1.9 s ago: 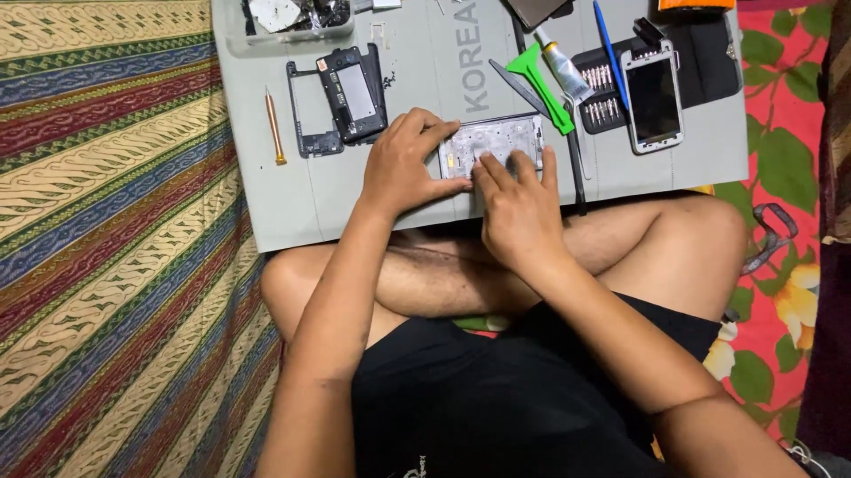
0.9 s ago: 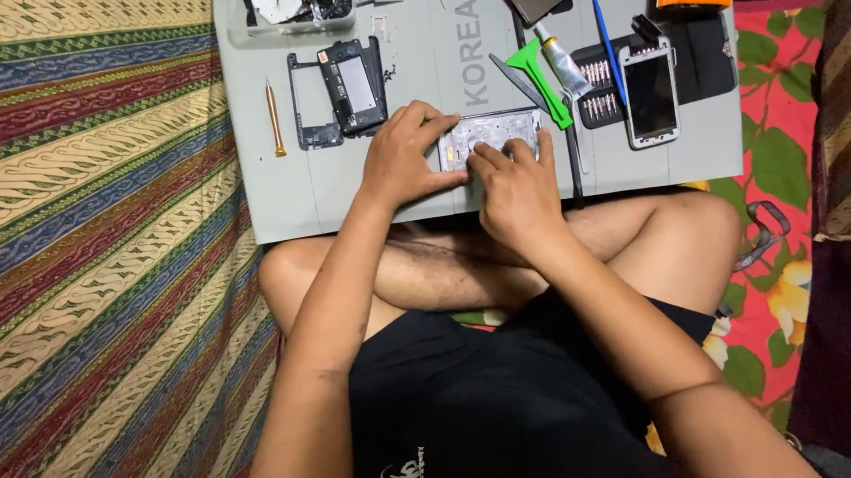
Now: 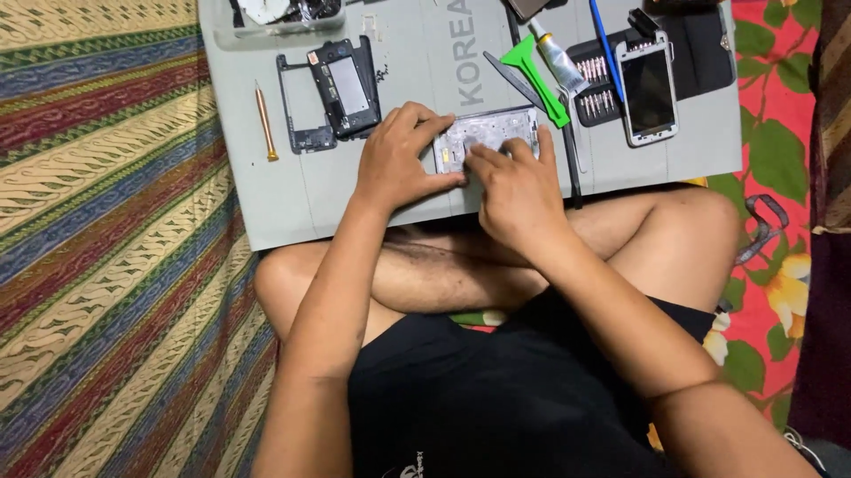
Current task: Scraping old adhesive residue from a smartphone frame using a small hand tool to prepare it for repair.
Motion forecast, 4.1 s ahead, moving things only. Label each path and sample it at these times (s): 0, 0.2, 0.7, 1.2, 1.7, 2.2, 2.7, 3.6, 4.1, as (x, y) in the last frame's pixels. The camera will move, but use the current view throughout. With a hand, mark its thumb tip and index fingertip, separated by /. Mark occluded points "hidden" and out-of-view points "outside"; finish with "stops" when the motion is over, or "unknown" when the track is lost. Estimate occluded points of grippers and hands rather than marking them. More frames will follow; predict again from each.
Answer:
flat metal scraper tool: (473, 146) (471, 142) (474, 144) (477, 145) (480, 147) (482, 138) (477, 141) (595, 99) hidden
left hand: (469, 178)/(450, 121) (469, 177)/(451, 121) (467, 176)/(451, 122) (470, 177)/(450, 120) (472, 179)/(450, 120) (468, 178)/(451, 119) (472, 180)/(452, 119) (467, 165)/(436, 113) (458, 218)/(405, 129)
right hand: (495, 183)/(468, 157) (495, 183)/(468, 158) (486, 178)/(463, 154) (499, 182)/(471, 157) (502, 182)/(477, 155) (501, 174)/(480, 144) (499, 177)/(475, 147) (581, 108)/(607, 65) (591, 99)/(604, 62)

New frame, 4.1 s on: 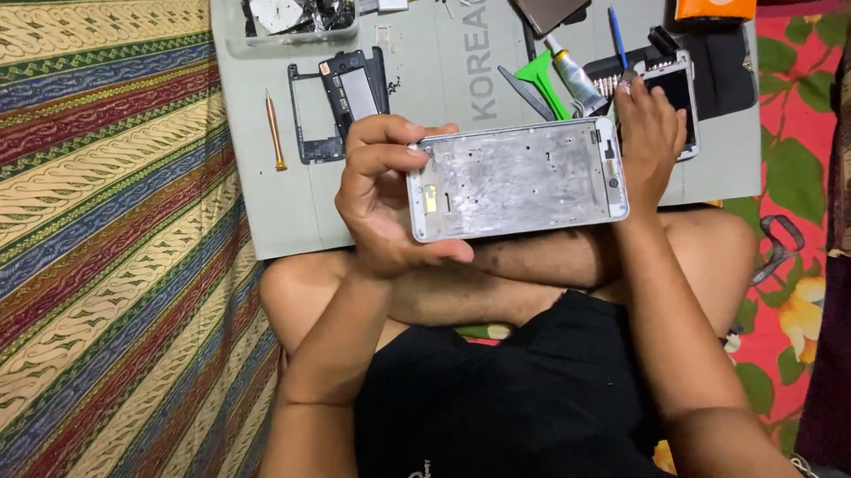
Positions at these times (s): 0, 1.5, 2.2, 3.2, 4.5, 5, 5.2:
silver smartphone frame: (516, 179) (427, 141) (480, 149) (490, 145) stops
thin dark-handled brush: hidden hidden (549, 92) (507, 174) (497, 205) (503, 212) (509, 202)
left hand: (471, 253)/(420, 161) (409, 164)/(372, 135) (475, 190)/(437, 151) (469, 179)/(447, 117) stops
right hand: (603, 123)/(618, 86) (560, 134)/(588, 64) (583, 127)/(571, 111) (501, 188)/(490, 181) (506, 210)/(489, 214) stops

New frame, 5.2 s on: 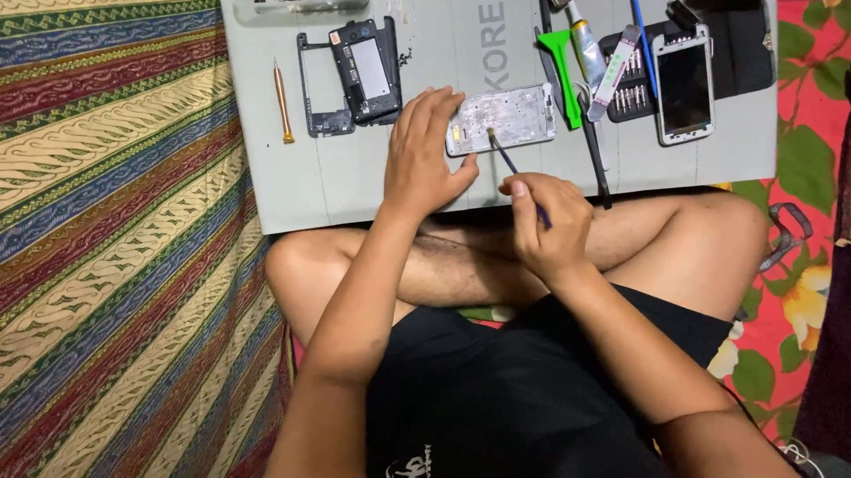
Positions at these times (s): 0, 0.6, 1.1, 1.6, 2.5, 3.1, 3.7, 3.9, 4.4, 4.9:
silver smartphone frame: (500, 119) (446, 77) (482, 47) (488, 35) (489, 120) stops
flat metal scraper tool: (613, 73) (613, 73) (613, 73) (613, 73) (613, 73) (613, 73) (615, 60) (614, 53) (576, 81) (493, 131)
thin dark-handled brush: (517, 175) (581, 147) (594, 146) (622, 143) (489, 174) (536, 126) (593, 66) stops
left hand: (471, 158)/(461, 96) (481, 89)/(430, 22) (501, 59)/(472, 19) (512, 55)/outside (450, 162)/(441, 103) (453, 157)/(439, 102) (457, 155)/(442, 103) stops
right hand: (517, 185)/(503, 188) (582, 166)/(569, 153) (582, 168)/(571, 158) (602, 164)/(589, 150) (493, 192)/(484, 174) (558, 123)/(603, 47) (617, 75)/(633, 83) (620, 69)/(629, 80) (594, 112)/(604, 71) (506, 149)/(500, 124)

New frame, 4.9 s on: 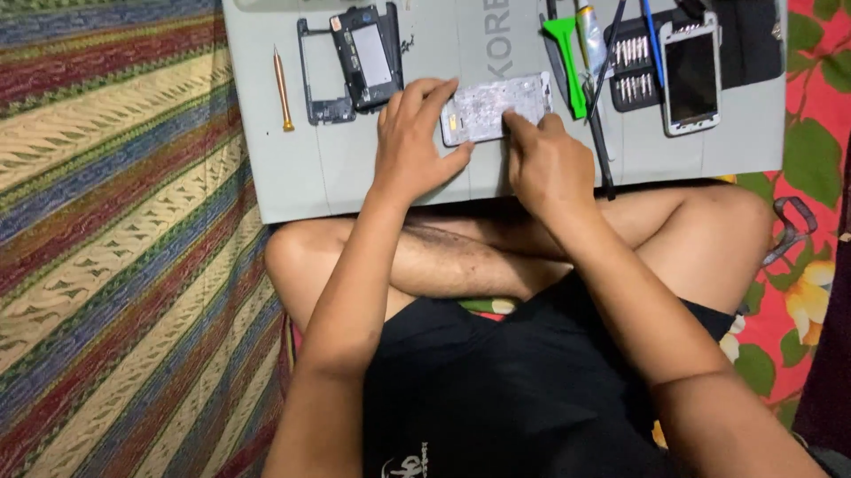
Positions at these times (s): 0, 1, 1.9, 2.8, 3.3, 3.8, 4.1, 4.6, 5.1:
flat metal scraper tool: (508, 117) (510, 100) (513, 98) (512, 97) (508, 100) (495, 104) (494, 99) (491, 113) (512, 108)
right hand: (516, 138)/(511, 113) (514, 125)/(515, 96) (515, 123)/(514, 95) (515, 126)/(515, 96) (507, 130)/(510, 100) (496, 133)/(496, 110) (493, 132)/(494, 110) (490, 138)/(490, 113) (521, 131)/(518, 108)

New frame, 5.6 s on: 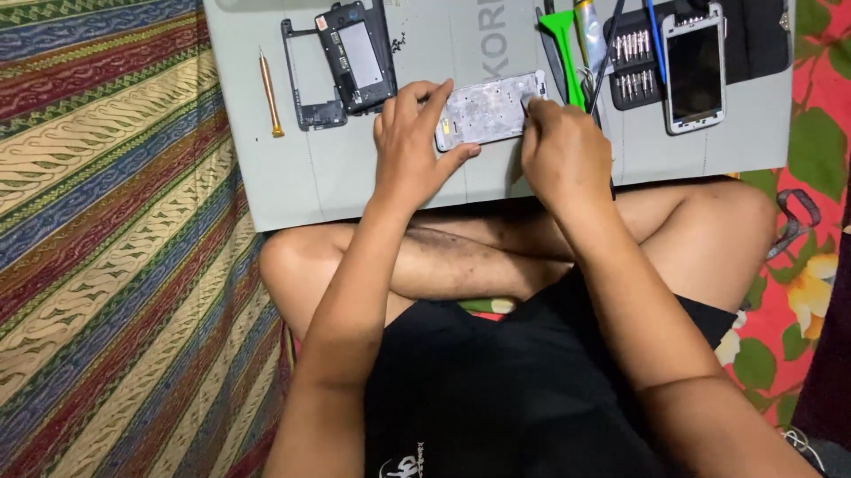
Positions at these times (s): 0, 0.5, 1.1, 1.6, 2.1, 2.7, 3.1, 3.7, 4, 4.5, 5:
flat metal scraper tool: (529, 102) (528, 93) (526, 90) (527, 101) (518, 131) (527, 122) (511, 124) (508, 123) (512, 121) (499, 128) (504, 121)
right hand: (534, 122)/(531, 106) (533, 111)/(531, 100) (531, 110)/(531, 95) (532, 119)/(530, 100) (526, 148)/(524, 130) (528, 123)/(535, 116) (520, 123)/(525, 116) (510, 122)/(519, 119) stops

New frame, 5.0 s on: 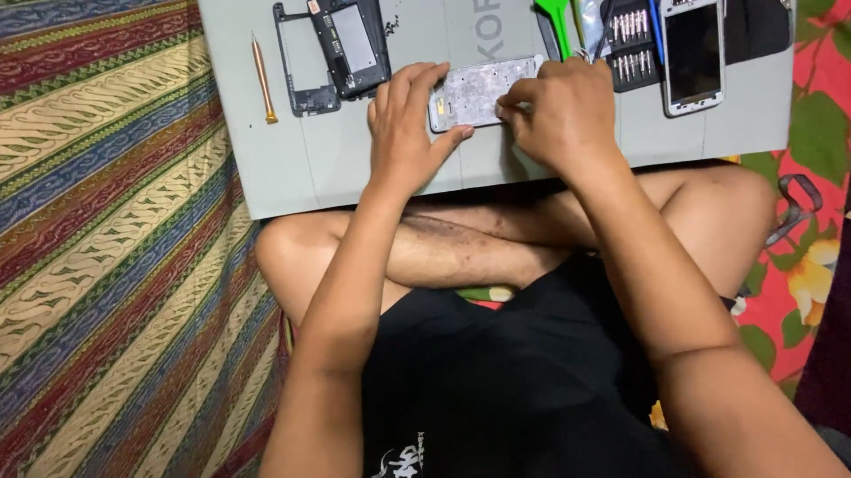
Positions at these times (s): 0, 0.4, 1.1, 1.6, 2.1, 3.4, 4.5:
flat metal scraper tool: (501, 109) (503, 112) (510, 110) (477, 120) (461, 118) (451, 117) (463, 115)
left hand: (472, 134)/(444, 70) (471, 133)/(443, 70) (471, 132)/(443, 71) (470, 134)/(440, 73) (459, 136)/(439, 72) (452, 134)/(440, 75) (452, 136)/(443, 79)
right hand: (507, 109)/(513, 104) (509, 112)/(513, 106) (514, 107)/(519, 99) (496, 115)/(491, 110) (477, 120)/(471, 113) (468, 116)/(464, 109) (477, 113)/(474, 106)

